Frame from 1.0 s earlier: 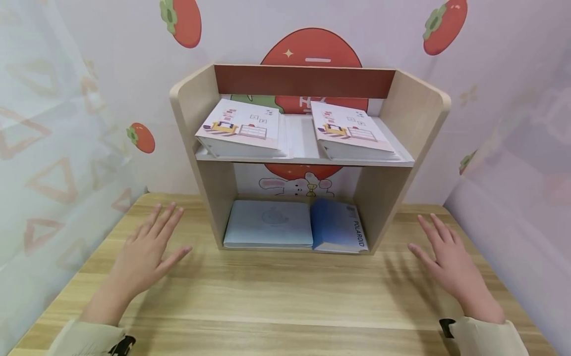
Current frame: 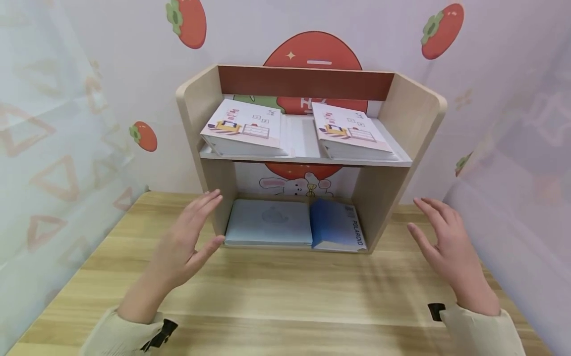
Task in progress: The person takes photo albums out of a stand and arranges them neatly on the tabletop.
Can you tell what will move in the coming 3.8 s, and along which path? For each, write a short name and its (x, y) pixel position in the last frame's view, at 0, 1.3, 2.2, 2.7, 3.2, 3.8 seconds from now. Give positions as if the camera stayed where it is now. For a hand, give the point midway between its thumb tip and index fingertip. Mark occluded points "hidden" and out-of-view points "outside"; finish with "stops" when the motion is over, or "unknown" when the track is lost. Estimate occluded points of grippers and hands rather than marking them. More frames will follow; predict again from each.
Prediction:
left hand: (221, 218) (302, 167) (330, 151) stops
right hand: (412, 213) (395, 172) (390, 156) (389, 158) (388, 161) (394, 162)

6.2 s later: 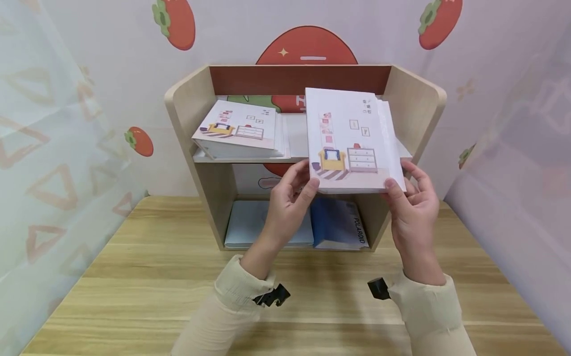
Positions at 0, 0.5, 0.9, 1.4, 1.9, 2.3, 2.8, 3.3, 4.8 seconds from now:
white illustrated photo album: (352, 140) (350, 149) (353, 156) (359, 161) (367, 164) (380, 169) (388, 172) (404, 184) (437, 236)
left hand: (317, 170) (317, 186) (321, 197) (328, 201) (333, 207) (343, 217) (349, 221) (360, 227) (400, 257)
right hand: (396, 170) (396, 180) (399, 188) (405, 191) (413, 194) (428, 202) (440, 207) (453, 217) (485, 248)

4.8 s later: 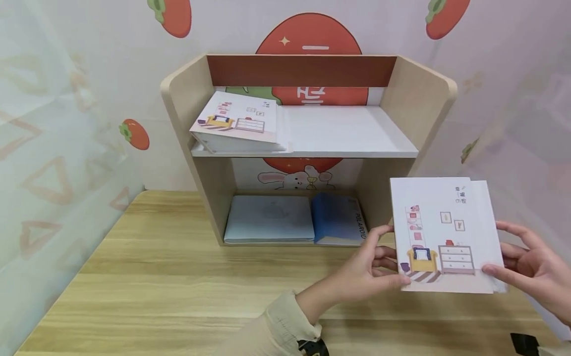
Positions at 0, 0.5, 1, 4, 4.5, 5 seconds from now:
white illustrated photo album: (444, 233) (449, 256) (448, 268) hidden (430, 295) (425, 294)
left hand: (406, 255) (411, 272) (408, 285) unknown
right hand: (491, 245) (493, 267) (492, 280) unknown

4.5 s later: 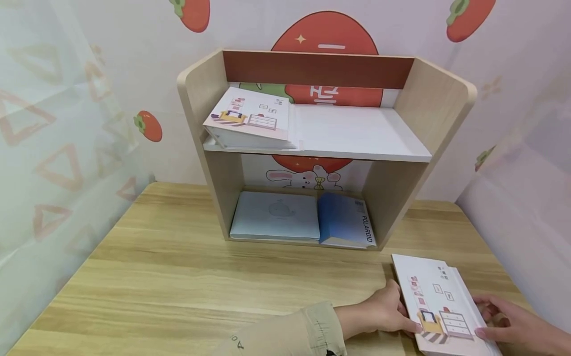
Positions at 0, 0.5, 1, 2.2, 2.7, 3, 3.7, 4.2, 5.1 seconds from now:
left hand: (414, 316) (410, 307) (391, 284) (287, 244) (264, 238) (250, 230) (222, 197) (206, 163) (209, 139)

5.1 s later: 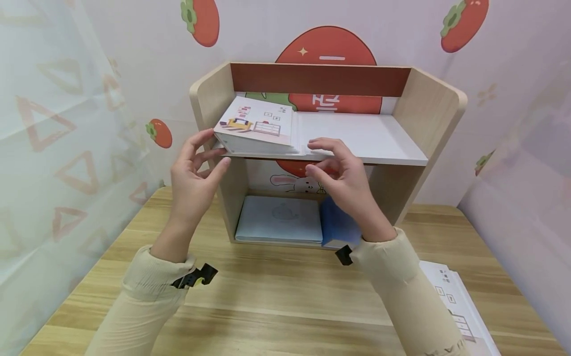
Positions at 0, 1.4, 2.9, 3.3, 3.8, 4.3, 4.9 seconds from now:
white illustrated photo album: (257, 123) (260, 129) (259, 126) (259, 127) (262, 127) (270, 128) (274, 133)
left hand: (218, 144) (228, 141) (232, 135) (230, 138) (230, 143) (234, 146) (240, 155)
right hand: (309, 157) (300, 155) (295, 142) (296, 143) (300, 146) (310, 150) (314, 159)

